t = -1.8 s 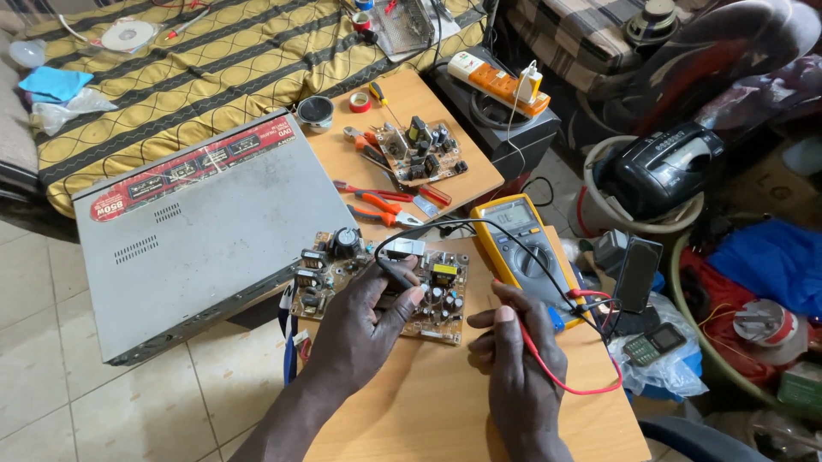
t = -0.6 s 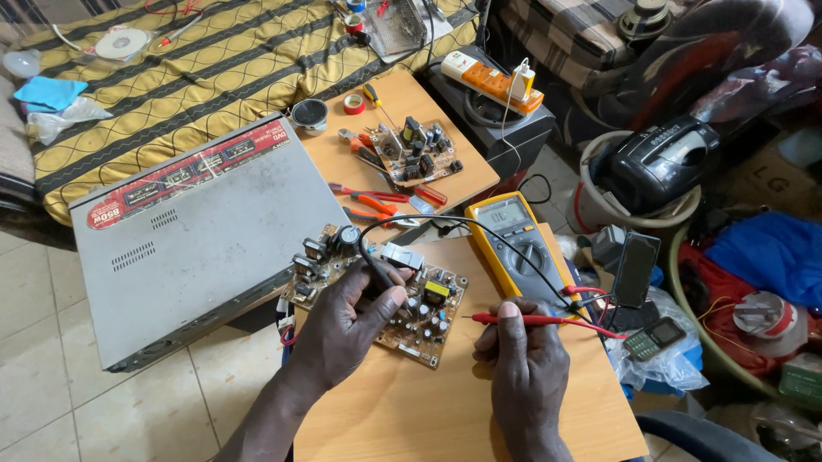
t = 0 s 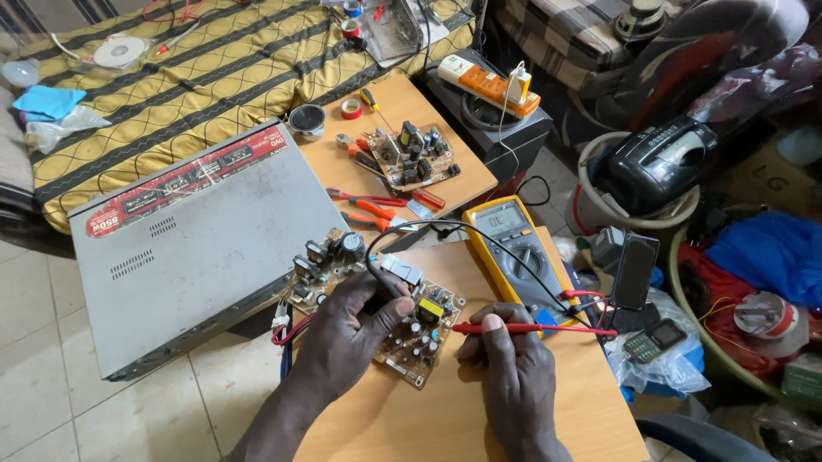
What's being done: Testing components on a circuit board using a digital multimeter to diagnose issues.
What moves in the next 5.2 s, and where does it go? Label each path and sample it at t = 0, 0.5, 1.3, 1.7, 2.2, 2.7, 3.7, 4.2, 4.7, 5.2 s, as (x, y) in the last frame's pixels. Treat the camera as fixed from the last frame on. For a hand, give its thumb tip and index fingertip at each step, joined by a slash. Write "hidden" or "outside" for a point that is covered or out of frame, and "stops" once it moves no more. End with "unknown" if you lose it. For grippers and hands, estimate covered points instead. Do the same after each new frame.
red multimeter probe: (496, 329) (488, 329) (486, 328) (485, 329) (484, 328) (484, 326) (477, 329) (476, 329) (476, 329) (488, 328)
black multimeter probe: (388, 287) (414, 297) (428, 320) (421, 311) (419, 326) (423, 338) (416, 324) (415, 324) (416, 324) (395, 297)
left hand: (409, 302)/(407, 305) (428, 315)/(422, 306) (444, 331)/(434, 313) (436, 323)/(426, 318) (439, 334)/(427, 325) (436, 343)/(435, 325) (431, 337)/(422, 328) (429, 336)/(422, 331) (429, 337)/(422, 331) (410, 308)/(412, 309)
right hand: (494, 317)/(473, 332) (488, 314)/(467, 329) (484, 314)/(465, 332) (482, 314)/(464, 332) (482, 315)/(465, 333) (482, 313)/(465, 328) (464, 320)/(454, 328) (465, 320)/(456, 328) (465, 321)/(456, 329) (480, 316)/(465, 328)

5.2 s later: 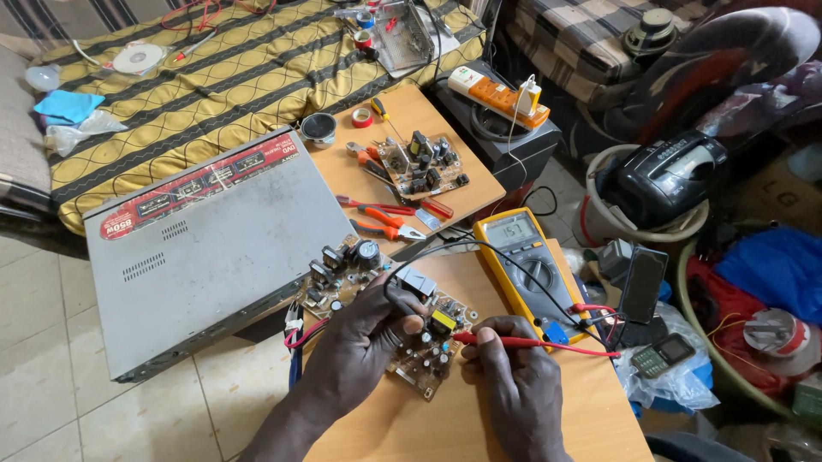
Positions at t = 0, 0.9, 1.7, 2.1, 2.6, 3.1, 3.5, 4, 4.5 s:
red multimeter probe: (495, 340) (486, 341) (483, 339) (484, 340) (484, 339) (484, 338) (493, 339) (502, 339) (522, 352)
black multimeter probe: (403, 307) (413, 308) (426, 302) (426, 303) (425, 303) (425, 303) (417, 299) (398, 296) (396, 301)
left hand: (418, 318)/(420, 319) (427, 318)/(428, 313) (431, 319)/(431, 303) (432, 321)/(431, 305) (435, 320)/(431, 307) (435, 320)/(430, 305) (432, 312)/(427, 308) (410, 308)/(410, 304) (411, 318)/(414, 314)
right hand: (487, 327)/(472, 339) (473, 332)/(462, 342) (467, 332)/(461, 341) (467, 331)/(461, 340) (469, 331)/(463, 337) (473, 329)/(464, 338) (488, 327)/(474, 337) (502, 324)/(486, 337) (504, 338)/(487, 338)

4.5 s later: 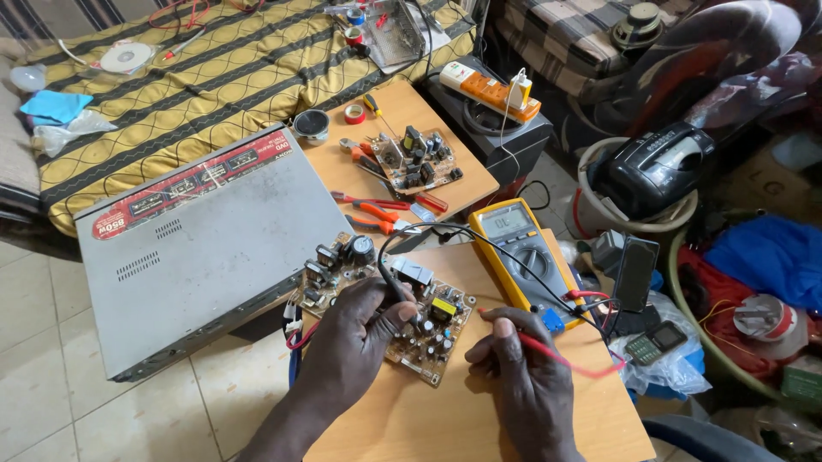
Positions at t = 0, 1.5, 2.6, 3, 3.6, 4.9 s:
red multimeter probe: (520, 336) (505, 355) (520, 343) (510, 335) (492, 337) (418, 357)
right hand: (502, 323)/(486, 323) (492, 350)/(476, 337) (501, 339)/(486, 328) (473, 340)/(480, 321) (468, 350)/(460, 331) (435, 391)/(409, 365)

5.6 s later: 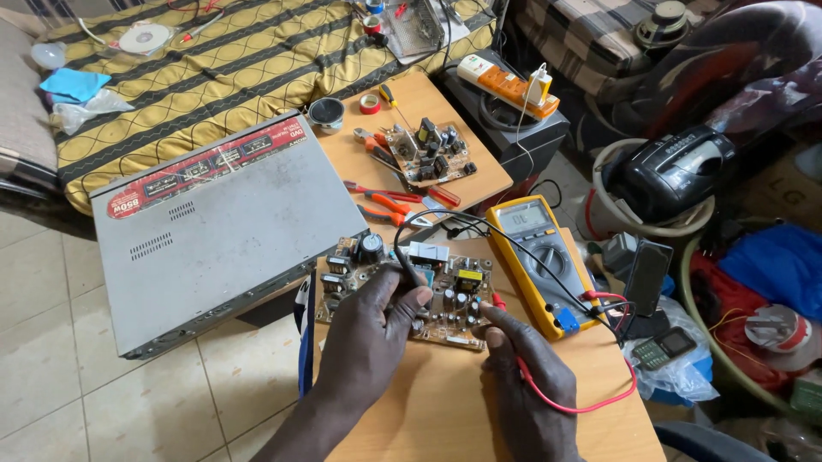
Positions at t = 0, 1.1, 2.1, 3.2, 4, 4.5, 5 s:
red multimeter probe: (509, 334) (506, 318) (506, 320) (528, 329) (500, 318) (485, 339) (497, 361)
black multimeter probe: (412, 273) (400, 269) (393, 265) (388, 258) (391, 258) (391, 257) (416, 291)
left hand: (424, 291)/(425, 289) (413, 284)/(413, 286) (408, 282)/(409, 285) (395, 275)/(405, 276) (400, 277)/(406, 272) (400, 275)/(405, 270) (431, 293)/(434, 280)
right hand: (493, 335)/(482, 311) (490, 338)/(484, 308) (482, 339)/(483, 309) (510, 324)/(503, 311) (486, 332)/(479, 301) (471, 355)/(466, 336) (481, 344)/(479, 312)

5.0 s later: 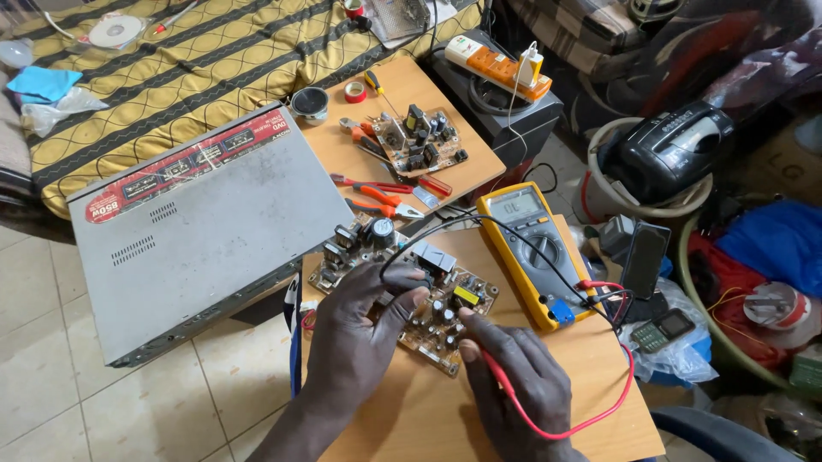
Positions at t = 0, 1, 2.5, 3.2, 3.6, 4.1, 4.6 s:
red multimeter probe: (489, 361) (468, 329) (469, 328) (487, 339) (496, 317) (506, 304) (506, 303)
black multimeter probe: (402, 290) (412, 305) (407, 306) (399, 311) (396, 312) (409, 298) (417, 296)
left hand: (419, 291)/(421, 278) (428, 305)/(431, 284) (428, 306)/(425, 282) (427, 300)/(423, 280) stops
right hand: (472, 343)/(469, 310) (455, 328)/(454, 310) (457, 327)/(454, 311) (476, 328)/(477, 319) (481, 314)/(480, 288) (487, 301)/(485, 288) (495, 300)/(489, 293)

